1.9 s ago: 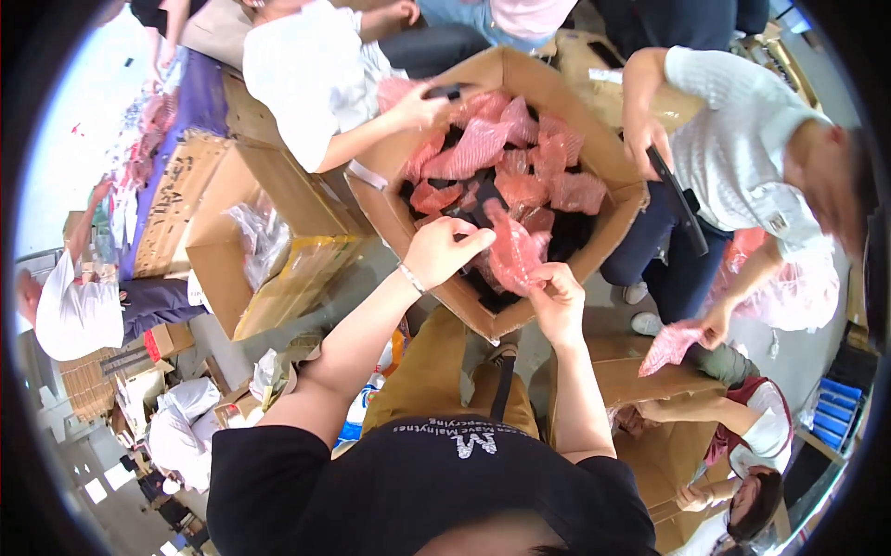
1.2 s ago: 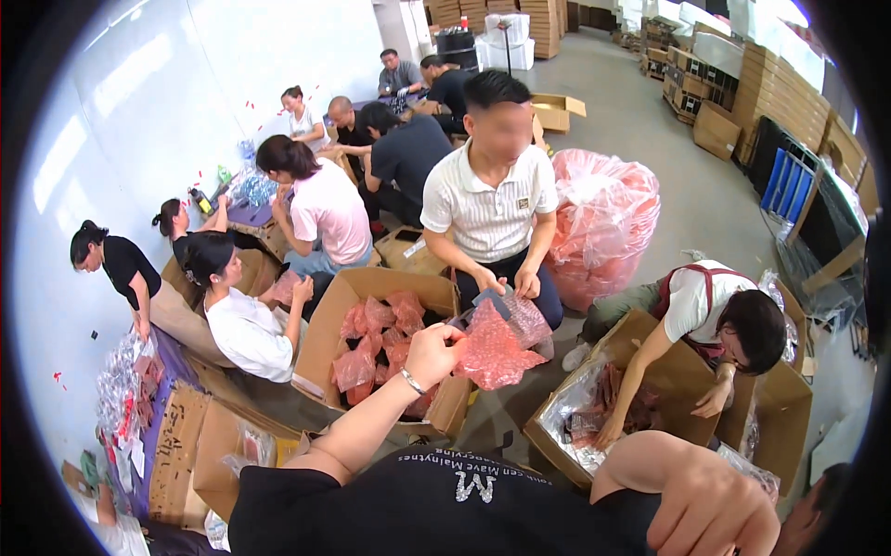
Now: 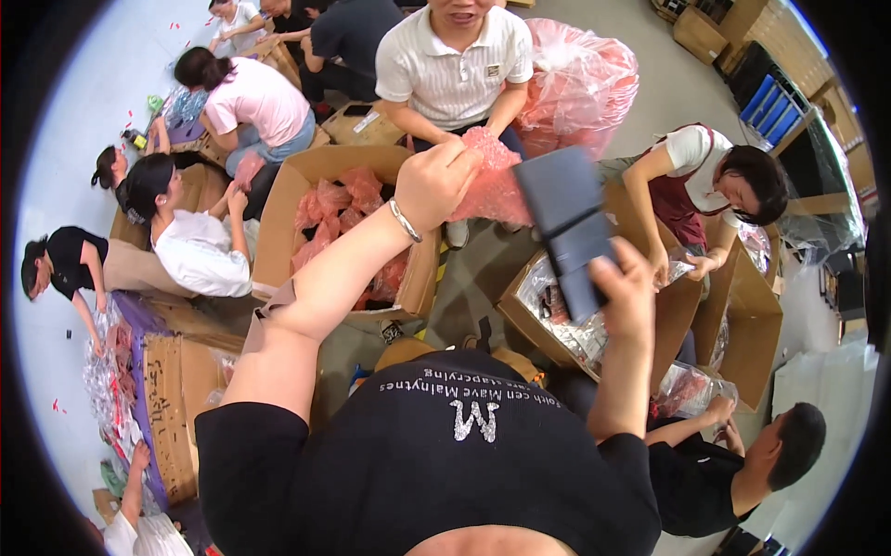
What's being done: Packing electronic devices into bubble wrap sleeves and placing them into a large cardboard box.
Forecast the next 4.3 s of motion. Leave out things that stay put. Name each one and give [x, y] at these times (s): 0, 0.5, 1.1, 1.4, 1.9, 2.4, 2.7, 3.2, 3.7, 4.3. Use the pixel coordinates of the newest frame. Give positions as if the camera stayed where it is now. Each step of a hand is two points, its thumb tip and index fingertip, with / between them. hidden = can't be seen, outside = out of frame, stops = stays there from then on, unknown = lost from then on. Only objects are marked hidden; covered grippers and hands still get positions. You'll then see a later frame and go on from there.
pink bubble wrap sleeve: [490, 181] [547, 169] [581, 183] [581, 166] [589, 210] [627, 219] [611, 195] [618, 197] [561, 158] [547, 234]
flat black device: [571, 229] [539, 254] [574, 208] [572, 190] [587, 216] [621, 221] [586, 206] [584, 187] [539, 152] [539, 235]
left hand: [474, 167]/[476, 157] [515, 183]/[516, 177] [533, 222]/[545, 214] [540, 195]/[551, 186] [547, 253]/[560, 246] [581, 209]/[577, 173] [595, 143]/[598, 126] [597, 217]/[600, 176] [560, 195]/[560, 178] [543, 270]/[549, 251]
right hand: [594, 255]/[590, 245] [557, 267]/[552, 266] [588, 234]/[585, 226] [580, 226]/[575, 221] [597, 247]/[598, 247] [632, 270]/[637, 253] [595, 262]/[599, 248] [583, 243]/[592, 224] [579, 273]/[577, 265] [566, 257]/[563, 229]

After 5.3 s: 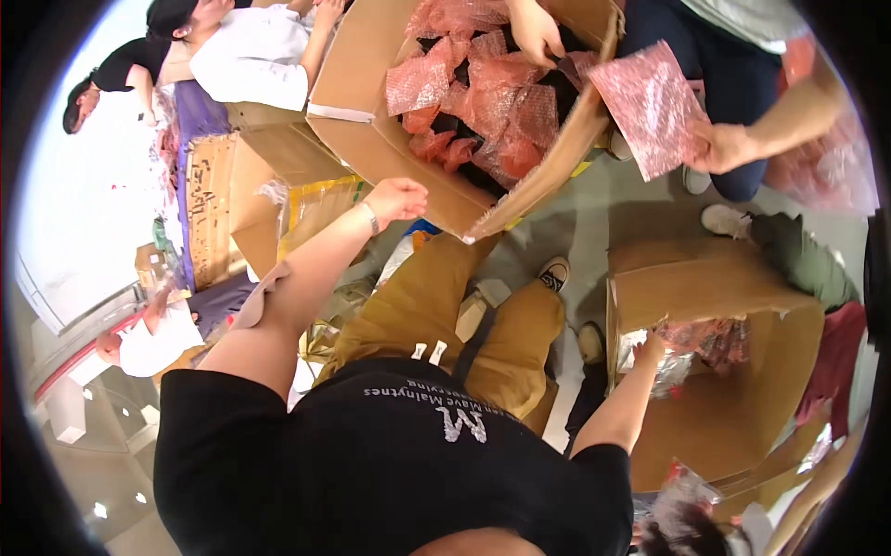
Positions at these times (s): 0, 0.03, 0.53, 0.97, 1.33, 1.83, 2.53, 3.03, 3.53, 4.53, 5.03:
pink bubble wrap sleeve: [487, 107] [487, 107] [462, 110] [430, 91] [385, 118] [331, 79] [284, 60] [688, 244] hidden hidden [789, 521]
flat black device: hidden hidden hidden hidden [516, 207] [477, 169] outside outside hidden outside hidden
left hand: [429, 198]/[430, 197] [433, 186]/[434, 186] [446, 119]/[451, 124] [404, 101]/[399, 102] [379, 107]/[372, 107] [314, 103]/[320, 94] unknown
right hand: [655, 328]/[652, 337] [654, 335]/[653, 342] [445, 180]/[450, 171] [521, 229]/[524, 212] [516, 213]/[534, 203] [469, 184]/[502, 182] unknown

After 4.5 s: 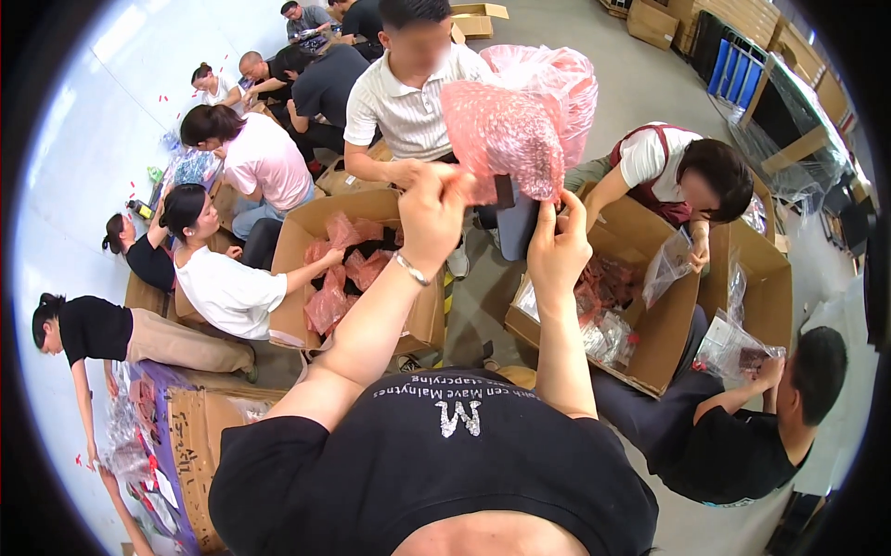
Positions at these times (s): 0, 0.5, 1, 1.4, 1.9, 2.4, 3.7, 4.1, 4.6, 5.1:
pink bubble wrap sleeve: [504, 139] [518, 154] [510, 193] [492, 187] [517, 229] [532, 227] hidden hidden hidden hidden
flat black device: [521, 199] [521, 171] [519, 196] [508, 185] [533, 230] [539, 230] hidden hidden hidden hidden
pink bubble wrap sleeve: hidden hidden hidden hidden hidden hidden [372, 306] [372, 306] [370, 302] [334, 283]
flat black device: hidden hidden hidden hidden hidden hidden hidden hidden [429, 253] [384, 267]
left hand: [471, 179]/[459, 180] [478, 211]/[471, 203] [486, 272]/[478, 256] [494, 208]/[495, 195] [500, 245]/[498, 241] [513, 263]/[514, 238] [363, 325]/[362, 326] [365, 313]/[354, 312] [367, 302]/[367, 311] [331, 296]/[325, 304]
right hand: [544, 204]/[560, 195] [543, 200]/[552, 200] [563, 210]/[577, 218] [558, 223]/[562, 218] [540, 230]/[536, 221] [525, 251]/[540, 249] [510, 277]/[512, 275] [415, 274]/[421, 270] [428, 259]/[432, 261] [402, 283]/[409, 279]

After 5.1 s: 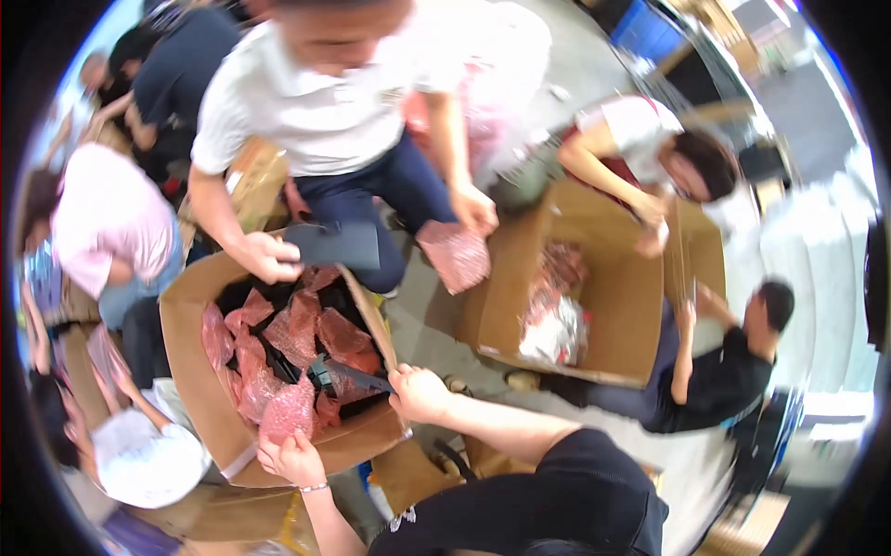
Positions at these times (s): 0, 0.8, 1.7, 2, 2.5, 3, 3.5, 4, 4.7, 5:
pink bubble wrap sleeve: [288, 413] [574, 290] [677, 342] [699, 336] [755, 330] [750, 393] [747, 346] [762, 359] [616, 394] [578, 422]
flat black device: [355, 375] [644, 336] [652, 377] [694, 322] [770, 322] [761, 390] [757, 342] [771, 365] [617, 396] [576, 423]
left hand: [296, 433]/[294, 447] [581, 340]/[536, 314] [661, 385]/[689, 351] [683, 420]/[700, 400] [735, 383]/[730, 338] [817, 387]/[824, 291] [779, 357]/[773, 329] [782, 390]/[779, 354] [583, 411]/[572, 400] [568, 407]/[565, 397]
right hand: [394, 394]/[400, 384] [652, 378]/[645, 368] [653, 391]/[643, 386] [681, 371]/[681, 349] [760, 378]/[754, 329] [743, 411]/[743, 358] [728, 365]/[730, 359] [737, 391]/[680, 353] [668, 375]/[626, 339] [580, 431]/[551, 422]

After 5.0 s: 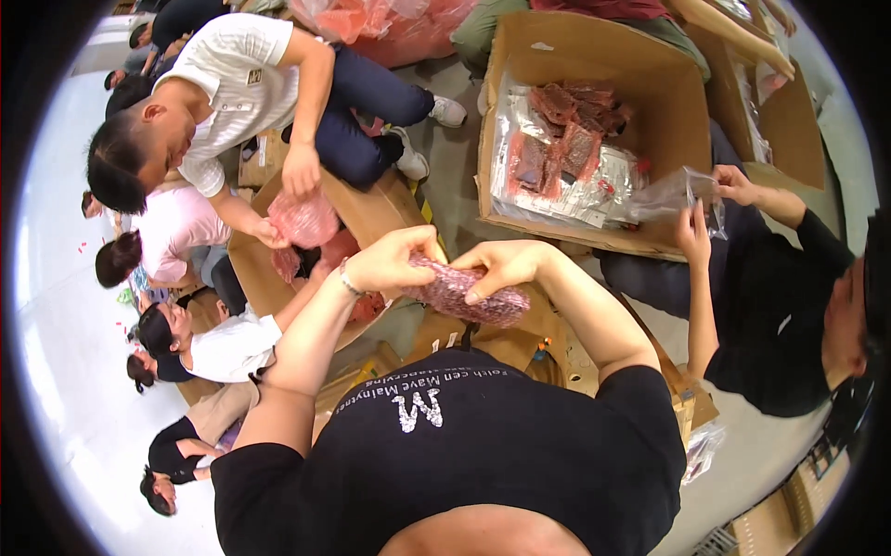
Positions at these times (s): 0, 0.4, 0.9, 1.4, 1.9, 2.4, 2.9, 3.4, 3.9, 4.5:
pink bubble wrap sleeve: [468, 292] [558, 159] hidden hidden hidden hidden hidden hidden hidden hidden
flat black device: [468, 292] [558, 159] hidden hidden hidden hidden hidden hidden hidden hidden
pink bubble wrap sleeve: hidden [331, 287] [331, 287] [342, 284] [332, 277] [304, 305] [291, 317] [303, 323] [287, 300] [327, 275]
flat black device: hidden hidden hidden hidden hidden hidden hidden [329, 270] [270, 286] [293, 262]
left hand: [433, 271]/[432, 259] [364, 281]/[366, 274] [350, 326]/[351, 323] [352, 297]/[350, 317] [340, 294]/[345, 297] [308, 322]/[308, 324] [297, 340]/[297, 333] [302, 348]/[300, 339] [290, 327]/[275, 334] [304, 314]/[318, 283]
right hand: [473, 304]/[448, 289] [563, 158]/[559, 156] [559, 174]/[566, 182] [363, 268]/[358, 268] [385, 254]/[385, 252] [396, 264]/[394, 263] [404, 252]/[406, 250] [321, 270]/[326, 266] [266, 288]/[272, 286] [305, 268]/[298, 264]

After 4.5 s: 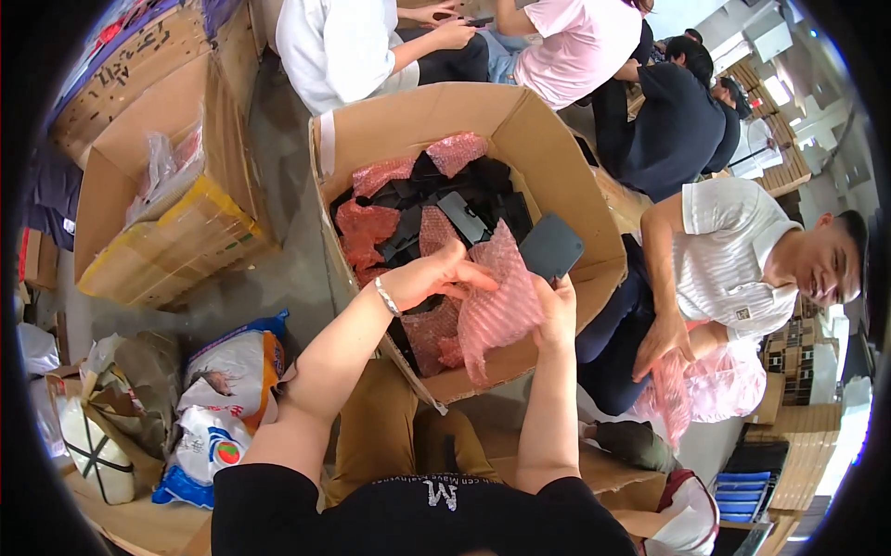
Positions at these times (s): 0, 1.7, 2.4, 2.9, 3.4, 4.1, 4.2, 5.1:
pink bubble wrap sleeve: [498, 299] [556, 252] [567, 298] [558, 303] [591, 322] [629, 346] [638, 371] hidden
flat black device: [547, 253] [543, 354] [573, 331] [582, 333] [622, 366] [639, 404] [640, 442] hidden
left hand: [461, 247]/[493, 281] [516, 297]/[524, 269] [529, 370]/[550, 339] [552, 363]/[557, 321] [578, 351]/[579, 336] [637, 363]/[641, 365] [657, 419]/[662, 410] [430, 257]/[436, 250]
right hand: [530, 271]/[536, 255] [524, 385]/[574, 376] [577, 344]/[584, 335] [575, 362]/[587, 371] [603, 386]/[609, 406] [586, 455]/[625, 449] [628, 475]/[660, 452] [584, 518]/[584, 515]

